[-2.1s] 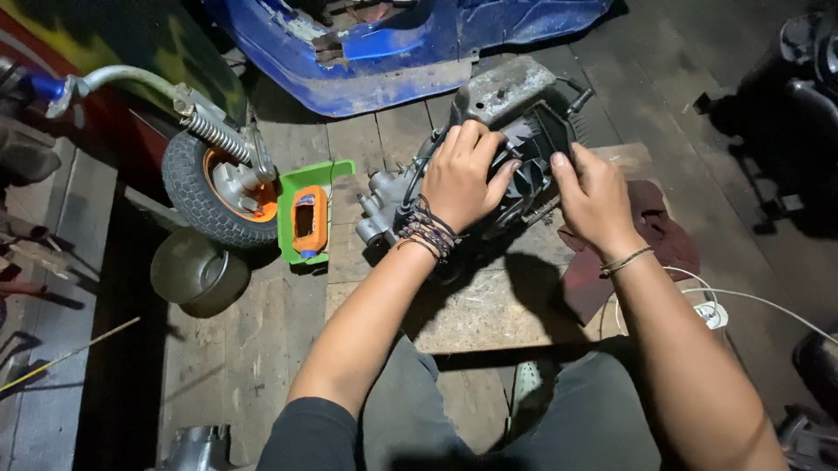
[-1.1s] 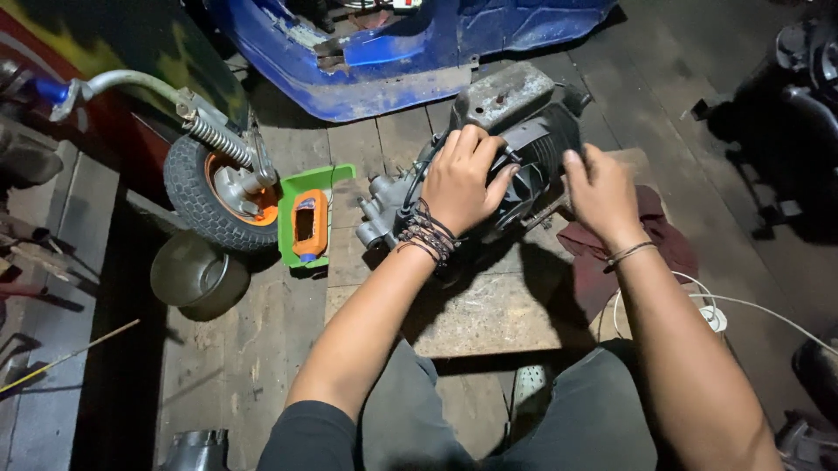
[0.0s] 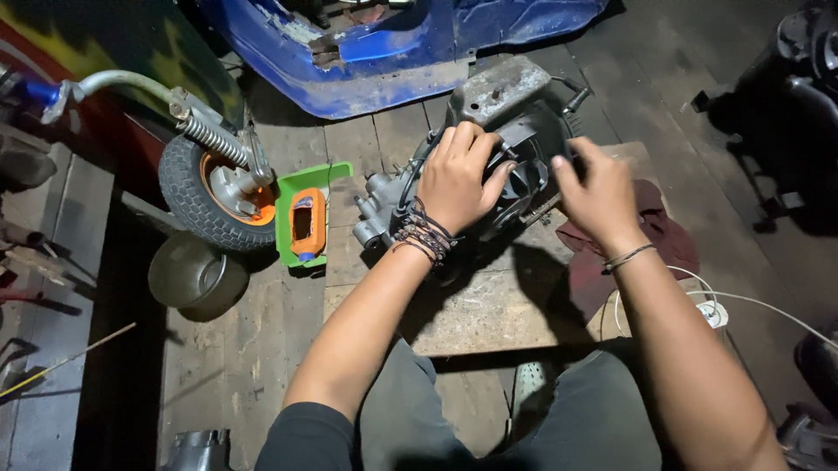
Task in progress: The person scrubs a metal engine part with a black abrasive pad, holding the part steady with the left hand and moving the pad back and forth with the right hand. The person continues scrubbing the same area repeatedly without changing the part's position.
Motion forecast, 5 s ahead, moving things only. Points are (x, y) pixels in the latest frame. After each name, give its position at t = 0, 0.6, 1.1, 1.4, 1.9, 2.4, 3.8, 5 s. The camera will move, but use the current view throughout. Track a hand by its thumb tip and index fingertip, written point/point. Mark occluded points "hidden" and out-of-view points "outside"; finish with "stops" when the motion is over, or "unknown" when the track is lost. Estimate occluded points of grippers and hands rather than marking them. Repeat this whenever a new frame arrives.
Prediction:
black ribbed pedal-shaped pad: (550, 135) (530, 137) (525, 139) (569, 124) (564, 125) (530, 135) (528, 136) (543, 131)
right hand: (559, 162)/(561, 152) (551, 167)/(550, 151) (540, 169)/(540, 154) (578, 155)/(577, 140) (572, 154)/(575, 139) (545, 163)/(546, 149) (535, 163)/(542, 147) (553, 157)/(557, 146)

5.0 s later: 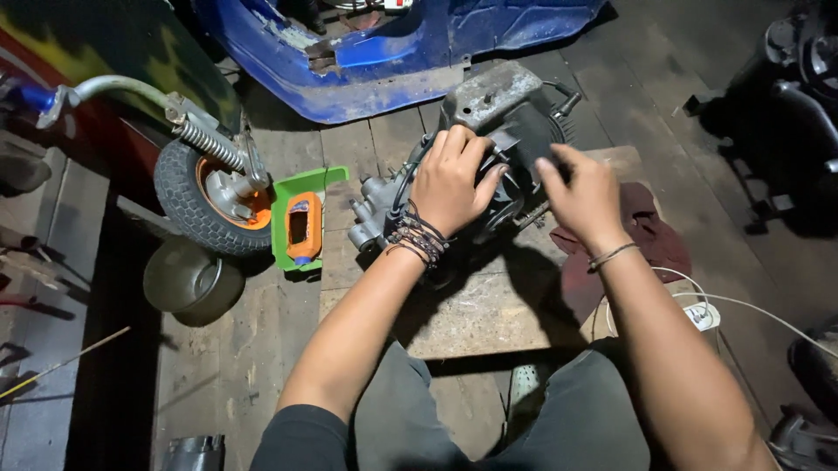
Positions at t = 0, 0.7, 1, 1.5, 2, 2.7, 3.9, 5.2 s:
black ribbed pedal-shaped pad: (534, 135) (577, 123) (528, 138) (518, 139) (517, 145) (551, 122) (565, 128) (546, 128)
right hand: (544, 161)/(548, 150) (582, 148)/(588, 139) (539, 166)/(546, 151) (528, 168)/(534, 155) (525, 174)/(529, 160) (556, 149)/(565, 141) (565, 155)/(568, 148) (542, 151)/(546, 145)

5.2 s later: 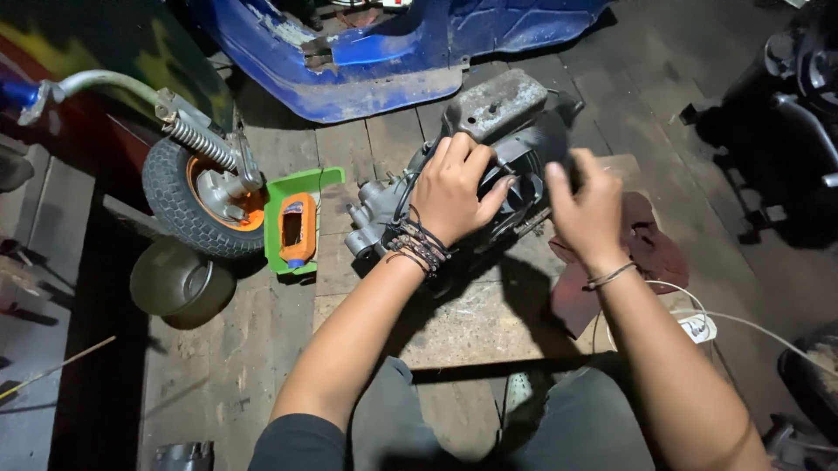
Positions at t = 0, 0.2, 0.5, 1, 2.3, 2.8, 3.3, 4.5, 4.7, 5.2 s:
black ribbed pedal-shaped pad: (551, 140) (523, 151) (579, 139) (553, 139) (552, 139) (523, 151) (536, 144) (543, 146) (522, 151) (523, 151)
right hand: (547, 164)/(551, 157) (523, 174)/(529, 163) (578, 164)/(583, 169) (550, 164)/(555, 152) (548, 165)/(562, 154) (519, 177)/(526, 168) (532, 171)/(545, 160) (540, 172)/(547, 165) (522, 178)/(531, 165) (523, 180)/(534, 165)

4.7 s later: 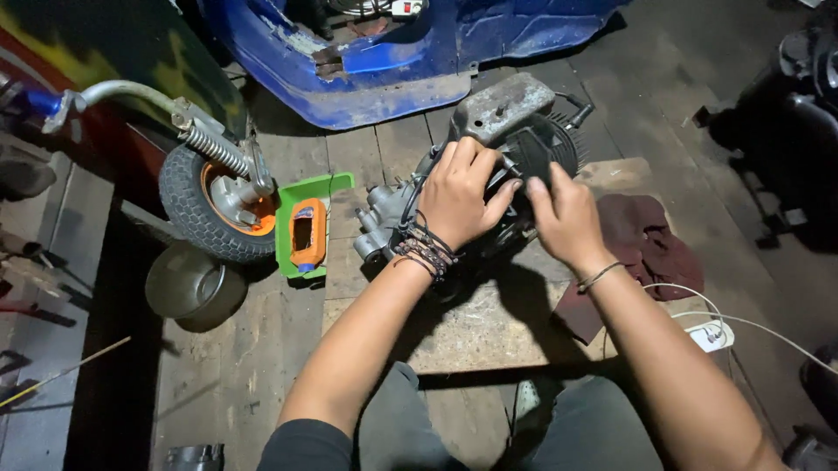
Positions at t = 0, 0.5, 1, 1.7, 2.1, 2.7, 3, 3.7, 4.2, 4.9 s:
black ribbed pedal-shaped pad: (529, 154) (530, 155) (584, 139) (552, 151) (576, 142) (585, 153) (538, 152) (532, 155) (534, 151) (527, 156)
right hand: (528, 182)/(538, 169) (530, 183)/(541, 169) (582, 167)/(595, 157) (550, 177)/(551, 172) (576, 168)/(577, 162) (585, 173)/(586, 177) (544, 182)/(543, 186) (533, 183)/(538, 169) (535, 179)/(542, 181) (529, 183)/(527, 173)

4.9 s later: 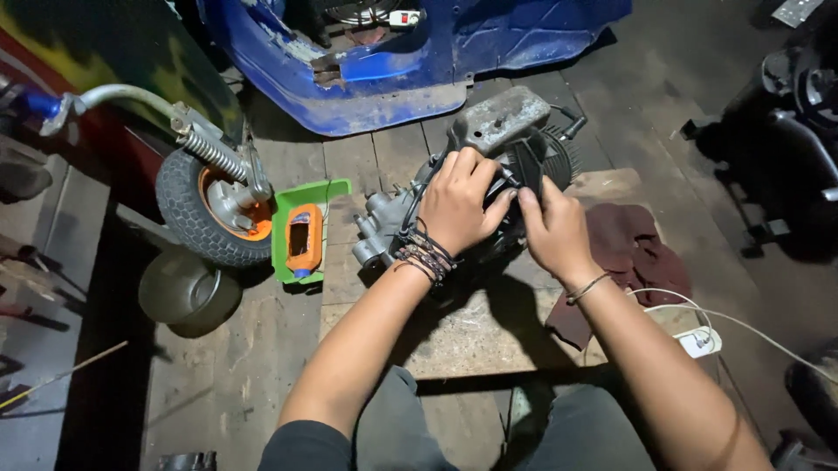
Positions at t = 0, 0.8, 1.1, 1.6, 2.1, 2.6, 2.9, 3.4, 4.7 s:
black ribbed pedal-shaped pad: (524, 166) (564, 151) (547, 157) (580, 149) (577, 151) (564, 151) (556, 153) (578, 152) (581, 150)
right hand: (525, 192)/(523, 182) (562, 173)/(571, 167) (544, 182)/(551, 177) (575, 172)/(573, 168) (575, 176)/(573, 169) (559, 175)/(563, 174) (556, 179)/(548, 179) (578, 175)/(579, 176) (579, 177)/(581, 190)

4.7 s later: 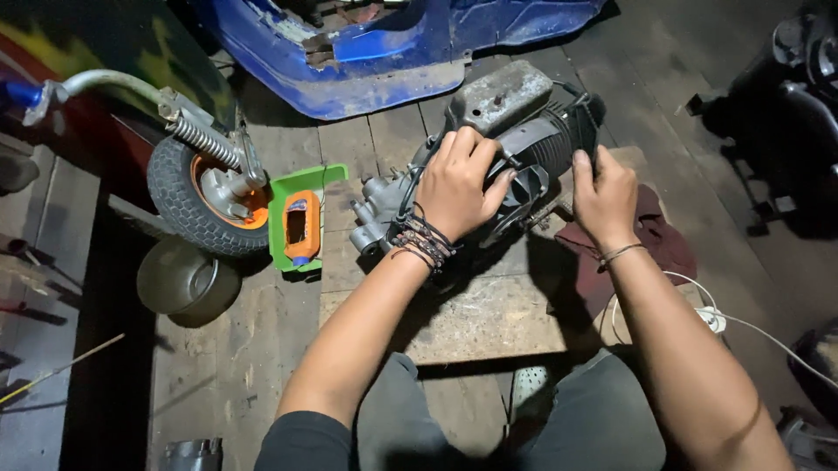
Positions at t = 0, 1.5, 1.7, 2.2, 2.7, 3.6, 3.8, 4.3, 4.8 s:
black ribbed pedal-shaped pad: (584, 128) (562, 130) (529, 141) (563, 129) (578, 134) (554, 133) (532, 140) (562, 125) (587, 123)
right hand: (582, 156)/(584, 170) (560, 156)/(568, 151) (525, 166)/(528, 152) (566, 154)/(560, 152) (581, 157)/(584, 153) (551, 155)/(558, 148) (537, 167)/(538, 156) (564, 151)/(573, 143) (590, 148)/(589, 144)

